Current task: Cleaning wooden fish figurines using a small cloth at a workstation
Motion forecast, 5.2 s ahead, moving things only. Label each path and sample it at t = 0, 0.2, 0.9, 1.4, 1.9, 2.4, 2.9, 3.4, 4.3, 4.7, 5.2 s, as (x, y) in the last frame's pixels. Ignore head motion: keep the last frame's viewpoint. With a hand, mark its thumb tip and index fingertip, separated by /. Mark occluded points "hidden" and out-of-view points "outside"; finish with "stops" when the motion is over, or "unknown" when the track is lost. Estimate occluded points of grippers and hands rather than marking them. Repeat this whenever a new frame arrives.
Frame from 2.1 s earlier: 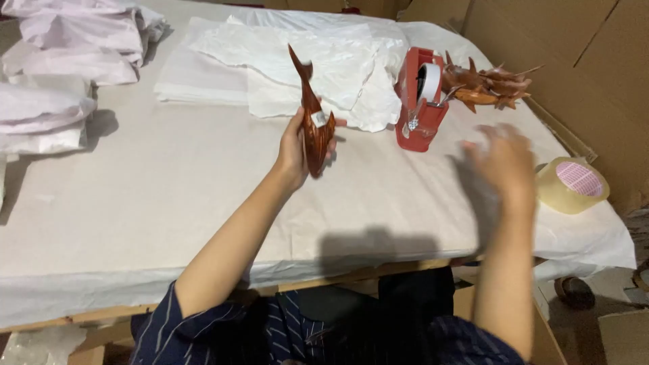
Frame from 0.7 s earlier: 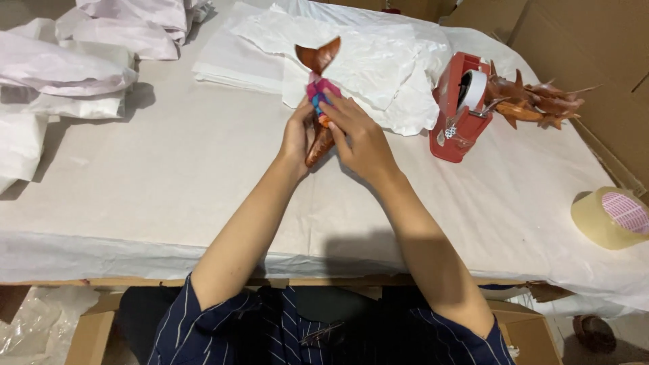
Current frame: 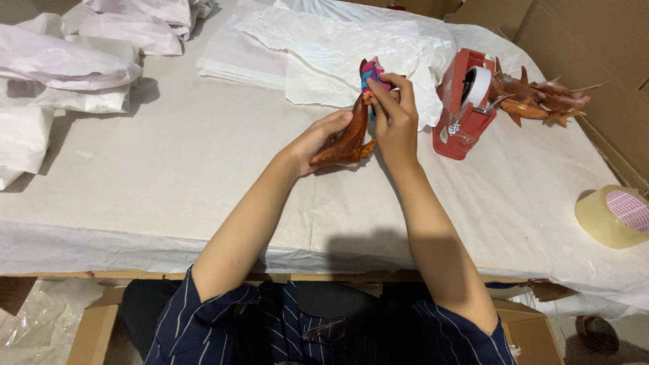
carved wooden fish figurine: (354, 127) (354, 126) (361, 128) (366, 142) (367, 128) (374, 139) (357, 118) (352, 121) (325, 99) (306, 91) (317, 90)
small multicolored cloth: (373, 79) (377, 78) (384, 75) (393, 92) (430, 87) (413, 105) (418, 86) (377, 89) (360, 101) (317, 125) (354, 105)
left hand: (355, 113)/(363, 110) (354, 111)/(362, 112) (364, 120)/(370, 110) (375, 136)/(378, 124) (375, 126)/(378, 113) (373, 136)/(386, 120) (355, 109)/(361, 91) (350, 100)/(363, 106) (326, 84)/(325, 77) (297, 82)/(295, 68) (315, 85)/(302, 67)
right hand: (373, 95)/(367, 78) (375, 91)/(373, 75) (383, 91)/(381, 76) (391, 95)/(389, 85) (441, 81)/(435, 73) (422, 87)/(414, 106) (429, 89)/(428, 66) (371, 103)/(363, 86) (363, 104)/(359, 82) (329, 137)/(310, 122) (359, 109)/(358, 86)

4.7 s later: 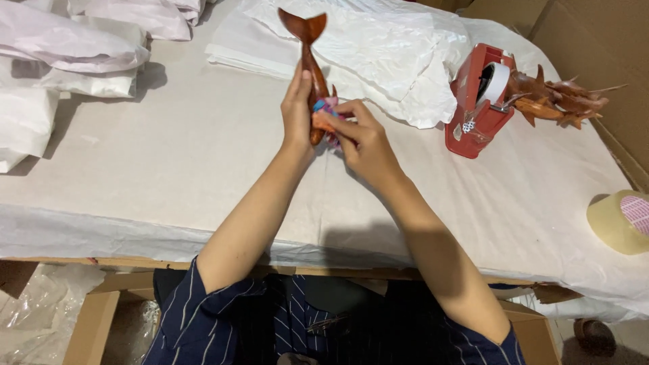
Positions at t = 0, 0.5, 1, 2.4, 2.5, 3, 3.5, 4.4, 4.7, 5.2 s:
carved wooden fish figurine: (315, 81) (327, 81) (305, 78) (342, 93) (336, 87) (348, 93) (335, 87) (364, 125) (356, 107) (352, 103)
small multicolored cloth: (327, 117) (365, 97) (329, 134) (378, 94) (355, 108) (404, 100) (396, 101) (379, 97) (375, 106) (373, 114)
left hand: (307, 71)/(305, 57) (325, 75)/(312, 55) (292, 66)/(289, 62) (349, 83)/(340, 69) (336, 80)/(329, 68) (353, 83)/(342, 68) (336, 79)/(329, 60) (378, 106)/(383, 100) (362, 86)/(376, 92) (358, 81)/(372, 77)
right hand: (338, 129)/(319, 112) (371, 101)/(370, 78) (332, 138)/(322, 123) (391, 96)/(388, 74) (368, 110)/(362, 99) (408, 96)/(412, 77) (388, 100)/(396, 82) (372, 93)/(376, 75) (371, 114)/(368, 93) (370, 114)/(366, 102)

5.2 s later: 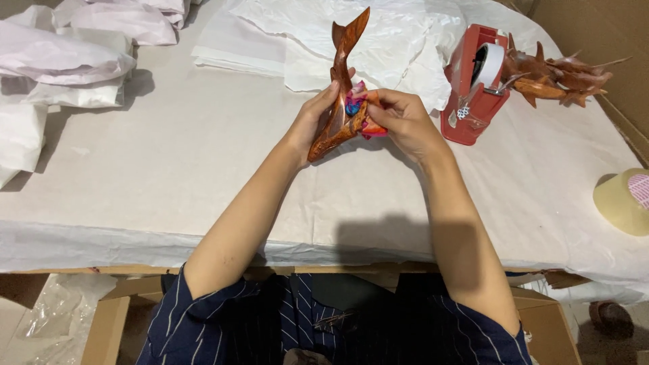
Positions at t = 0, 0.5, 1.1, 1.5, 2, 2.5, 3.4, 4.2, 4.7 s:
carved wooden fish figurine: (341, 99) (349, 90) (362, 100) (373, 111) (376, 110) (364, 107) (337, 89) (368, 113) (354, 91)
small multicolored cloth: (363, 108) (369, 113) (377, 84) (389, 90) (462, 75) (392, 80) (420, 80) (382, 89) (339, 107)
left hand: (344, 77)/(361, 70) (361, 83)/(354, 80) (376, 125)/(364, 81) (379, 136)/(374, 98) (373, 109)/(381, 92) (350, 86)/(357, 118) (308, 67)/(323, 80) (363, 96)/(369, 109) (325, 83)/(350, 104)
right hand: (360, 109)/(356, 97) (357, 123)/(361, 105) (385, 98)/(372, 78) (396, 89)/(387, 76) (470, 67)/(476, 51) (393, 88)/(385, 74) (435, 98)/(413, 80) (387, 95)/(372, 84) (347, 111)/(332, 111)

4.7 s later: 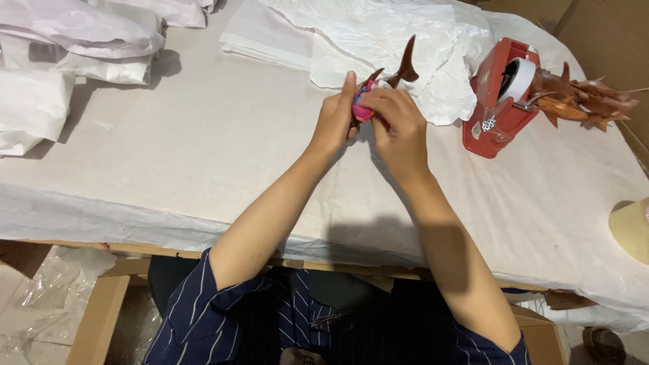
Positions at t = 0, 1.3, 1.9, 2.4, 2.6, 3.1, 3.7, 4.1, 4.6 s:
carved wooden fish figurine: (377, 89) (378, 103) (378, 110) (358, 78) (354, 75) (356, 77) (360, 71) (405, 111) (367, 89)
small multicolored cloth: (364, 103) (395, 100) (386, 95) (353, 112) (352, 116) (373, 101) (390, 94) (444, 88) (384, 88)
left hand: (351, 78)/(372, 102) (366, 78)/(377, 114) (364, 84)/(394, 91) (347, 72)/(351, 76) (340, 70)/(351, 76) (347, 73)/(361, 71) (352, 76)/(351, 72) (396, 117)/(393, 112) (361, 82)/(374, 83)
right hand: (370, 108)/(357, 106) (386, 106)/(382, 93) (388, 102)/(379, 88) (357, 124)/(341, 122) (359, 129)/(345, 127) (367, 110)/(363, 95) (394, 105)/(382, 88) (438, 83)/(436, 68) (382, 102)/(372, 91)

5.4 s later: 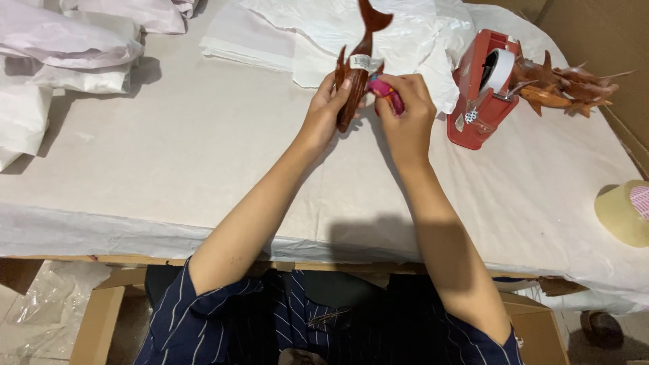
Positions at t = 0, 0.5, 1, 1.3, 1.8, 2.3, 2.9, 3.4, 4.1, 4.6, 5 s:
carved wooden fish figurine: (357, 76) (359, 79) (366, 88) (369, 97) (358, 96) (367, 94) (379, 95) (356, 75) (349, 80) (315, 72) (351, 100)
small multicolored cloth: (384, 91) (384, 97) (405, 92) (407, 90) (382, 104) (394, 101) (426, 83) (369, 104) (360, 101) (361, 106) (370, 108)
left hand: (349, 80)/(351, 69) (350, 77)/(351, 80) (361, 85)/(357, 63) (366, 92)/(366, 86) (354, 85)/(356, 86) (359, 83)/(361, 83) (367, 87)/(371, 95) (339, 71)/(349, 72) (344, 81)/(339, 70) (296, 64)/(315, 66) (337, 87)/(349, 94)
right hand: (379, 92)/(379, 78) (380, 93)/(385, 74) (402, 85)/(402, 70) (398, 82)/(402, 69) (381, 104)/(372, 89) (396, 104)/(392, 84) (425, 84)/(430, 62) (361, 108)/(361, 94) (361, 117)/(345, 95) (367, 117)/(352, 110) (355, 106)/(361, 79)

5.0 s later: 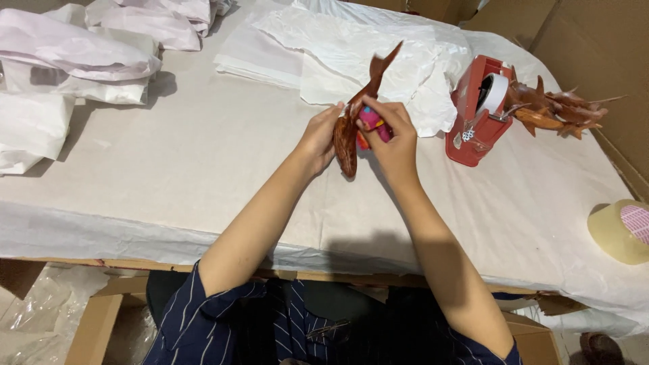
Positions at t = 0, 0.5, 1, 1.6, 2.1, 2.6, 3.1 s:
carved wooden fish figurine: (353, 117) (348, 105) (333, 88) (324, 91) (376, 132) (365, 122) (380, 134)
small multicolored cloth: (371, 124) (358, 125) (368, 121) (336, 152) (412, 110) (359, 135) (411, 106)
left hand: (341, 104)/(352, 111) (346, 95)/(348, 96) (316, 77)/(342, 85) (308, 81)/(321, 81) (383, 125)/(385, 119) (341, 91)/(373, 113) (389, 148)/(386, 123)
right hand: (358, 122)/(364, 97) (352, 131)/(346, 108) (367, 123)/(358, 103) (333, 151)/(319, 137) (406, 99)/(412, 83) (354, 140)/(349, 129) (407, 103)/(409, 90)

